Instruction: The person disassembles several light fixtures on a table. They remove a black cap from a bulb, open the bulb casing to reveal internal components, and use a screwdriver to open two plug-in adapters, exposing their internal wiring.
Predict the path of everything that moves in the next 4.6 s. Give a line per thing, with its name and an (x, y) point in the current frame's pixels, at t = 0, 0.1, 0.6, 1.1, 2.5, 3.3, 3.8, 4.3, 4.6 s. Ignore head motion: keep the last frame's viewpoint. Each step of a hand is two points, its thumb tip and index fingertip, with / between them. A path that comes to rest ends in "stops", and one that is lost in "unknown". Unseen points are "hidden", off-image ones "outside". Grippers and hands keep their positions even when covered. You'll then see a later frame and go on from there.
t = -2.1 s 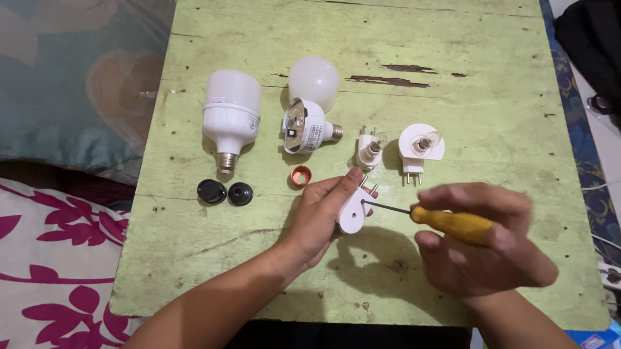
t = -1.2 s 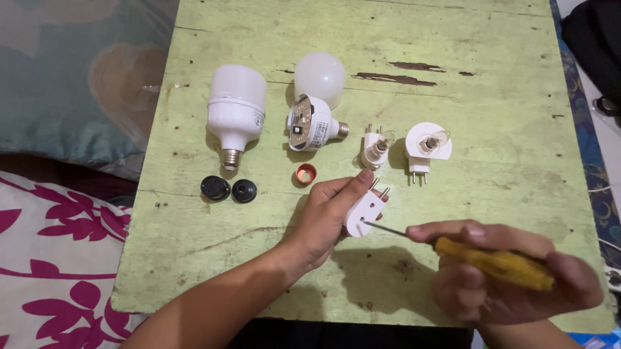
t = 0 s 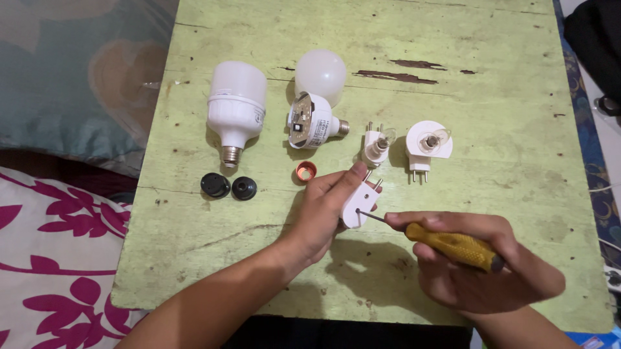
yellow-handled screwdriver: (441, 241) (439, 239) (440, 219) (436, 230) (432, 243) (440, 228) (443, 229) (440, 239) (432, 250)
right hand: (425, 242)/(490, 227) (426, 240)/(476, 215) (439, 224)/(497, 220) (423, 255)/(502, 241) (410, 250)/(490, 251) (429, 231)/(506, 224) (429, 246)/(493, 239) (419, 238)/(502, 247) (420, 255)/(490, 260)

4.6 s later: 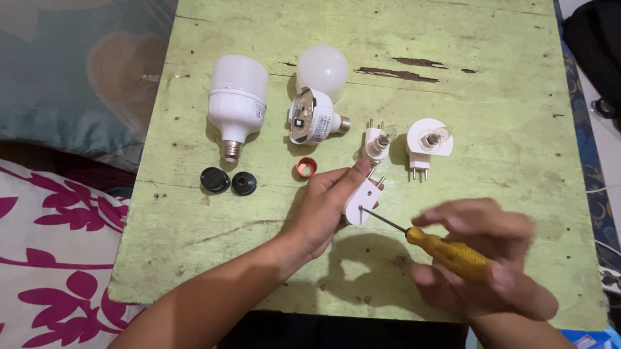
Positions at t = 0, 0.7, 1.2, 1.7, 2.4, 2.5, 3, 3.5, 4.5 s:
yellow-handled screwdriver: (440, 250) (452, 233) (444, 243) (462, 228) (425, 211) (429, 208) (435, 202) (415, 211) (391, 210)
white two-pin adapter body: (364, 195) (366, 196) (365, 196) (367, 196) (368, 200) (369, 200) (367, 198) (347, 179) (351, 181)
white adapter back cover with two holes: (362, 202) (364, 204) (364, 202) (365, 204) (382, 204) (384, 203) (392, 200) (382, 211) (373, 212)
round white lamp socket: hidden hidden hidden hidden (348, 195) (348, 195) hidden hidden (332, 190)
left hand: (363, 163)/(374, 187) (365, 164)/(376, 191) (363, 163)/(376, 188) (365, 166)/(377, 189) (369, 173)/(391, 182) (370, 173)/(393, 184) (362, 166)/(387, 179) (331, 147)/(359, 150) (336, 148)/(364, 152)
right hand: (426, 255)/(500, 262) (440, 256)/(507, 251) (426, 244)/(510, 253) (463, 250)/(547, 220) (374, 233)/(395, 180) (379, 231)/(397, 181) (388, 228)/(405, 180) (381, 239)/(386, 192) (363, 241)/(372, 193)

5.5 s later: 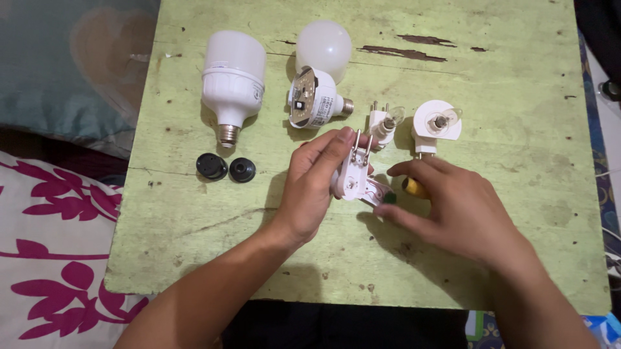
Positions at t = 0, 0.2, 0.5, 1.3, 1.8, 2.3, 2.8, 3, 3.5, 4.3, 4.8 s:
yellow-handled screwdriver: (415, 187) (393, 197) (397, 197) (423, 176) (415, 183) (359, 203) (353, 200) (358, 201) (364, 197) (407, 205) (380, 220)
white two-pin adapter body: (354, 174) (355, 175) (353, 174) (353, 173) (331, 157) (294, 139) (305, 142) (309, 146) (315, 149) (329, 159) (331, 158)
white adapter back cover with two holes: (375, 193) (374, 194) (374, 196) (396, 171) (386, 181) (332, 200) (324, 190) (325, 193) (336, 182) (350, 176) (350, 176)
round white lamp socket: (337, 182) (336, 183) (334, 181) (334, 182) hidden hidden hidden hidden (294, 162) (309, 169) (310, 169)
left hand: (342, 133)/(372, 146) (344, 135)/(370, 145) (343, 133)/(370, 144) (340, 134)/(368, 143) (310, 118)/(344, 123) (252, 95)/(297, 87) (270, 98)/(314, 94) (274, 99)/(322, 97) (283, 102)/(328, 104) (310, 115)/(342, 120) (312, 116)/(343, 120)
right hand: (382, 211)/(393, 177) (376, 218)/(382, 185) (381, 216)/(381, 185) (404, 190)/(411, 166) (393, 192)/(403, 179) (360, 209)/(340, 189) (337, 209)/(344, 184) (336, 209)/(345, 187) (339, 198)/(353, 181) (394, 208)/(382, 190) (385, 223)/(362, 201)

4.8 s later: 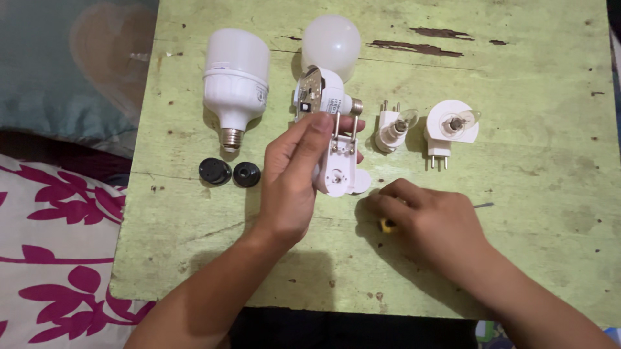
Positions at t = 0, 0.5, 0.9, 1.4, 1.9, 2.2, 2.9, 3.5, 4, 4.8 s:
yellow-handled screwdriver: (390, 225) (421, 206) (404, 206) (384, 222) (470, 214) (472, 238) (525, 194) (534, 183) (516, 185) (507, 193)
white two-pin adapter body: (340, 165) (342, 164) (342, 164) (344, 166) (366, 196) (385, 223) (422, 195) (430, 171) (415, 169) (407, 176)
round white lamp socket: (318, 176) hidden hidden hidden (342, 200) (355, 201) (360, 198) (344, 203) (311, 208) (303, 193)
left hand: (320, 121)/(353, 124) (322, 122)/(355, 125) (323, 122)/(356, 126) (323, 124)/(356, 127) (353, 147)/(388, 164) (389, 175)/(403, 169) (375, 175)/(379, 161) (346, 226)/(344, 180) (329, 224)/(303, 185) (335, 216)/(300, 171)
right hand: (395, 228)/(372, 205) (397, 210)/(394, 194) (384, 206)/(385, 192) (359, 215)/(370, 209) (430, 201)/(438, 185) (414, 222)/(417, 171) (468, 185)/(460, 180) (479, 169)/(475, 162) (462, 168)/(460, 162) (450, 174)/(448, 166)

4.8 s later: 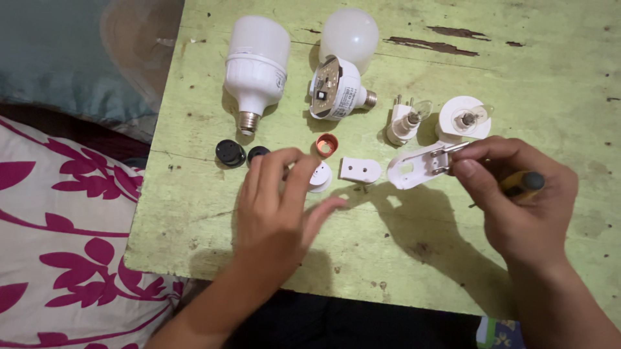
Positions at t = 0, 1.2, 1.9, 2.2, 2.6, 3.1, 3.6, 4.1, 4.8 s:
yellow-handled screwdriver: (520, 185) (500, 186) (464, 179) (399, 189) (415, 181) (372, 180) (477, 175) (481, 207) (496, 182)
white two-pin adapter body: (420, 166) (354, 106) (379, 146) (364, 143) (363, 122) (358, 148) (353, 172) (363, 185) (351, 163)
white adapter back cover with two holes: (360, 170) (360, 170) (360, 170) (360, 170) (358, 160) (356, 149) (410, 160) (426, 159) (416, 155)
green component with red wires: hidden hidden hidden hidden hidden hidden (424, 174) (431, 165) (443, 149)
left hand: (347, 200)/(316, 153) (354, 133)/(348, 81) (376, 151)/(397, 113) (363, 133)/(383, 118) (360, 131)/(378, 119) (339, 108)/(351, 106) (397, 179)/(402, 155) (409, 187)/(406, 154) (399, 175)/(401, 140)
right hand: (463, 165)/(462, 157) (446, 174)/(445, 165) (429, 183)/(430, 164) (378, 193)/(380, 164) (398, 186)/(391, 154) (349, 181)/(365, 164) (444, 169)/(427, 164) (420, 177)/(445, 153) (440, 165)/(450, 142)

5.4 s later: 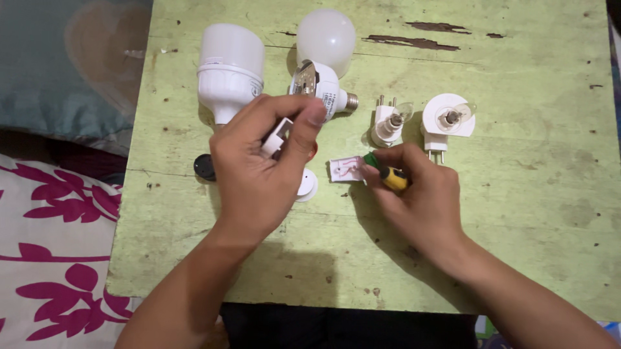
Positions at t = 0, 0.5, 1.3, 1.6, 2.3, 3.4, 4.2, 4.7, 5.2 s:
yellow-handled screwdriver: (393, 178) (385, 203) (377, 194) (400, 180) (551, 203) (528, 216) (532, 214) (526, 203) (532, 195)
white two-pin adapter body: (279, 138) (281, 138) (295, 112) (320, 118) (364, 151) stops
green component with red wires: (371, 161) (353, 183) (330, 196) stops
left hand: (319, 111)/(316, 105) (323, 114)/(320, 107) (302, 123)/(320, 96) (305, 115)/(334, 84) (354, 159)/(375, 113) (364, 163)/(375, 113) (363, 154)/(375, 116) stops
right hand: (365, 168)/(377, 156) (355, 195)/(355, 173) (355, 190)/(358, 175) (387, 188)/(386, 166) (588, 237)/(590, 191) (550, 251)/(555, 194) (580, 242)/(619, 190) (552, 221)/(619, 198) (562, 214)/(614, 189)

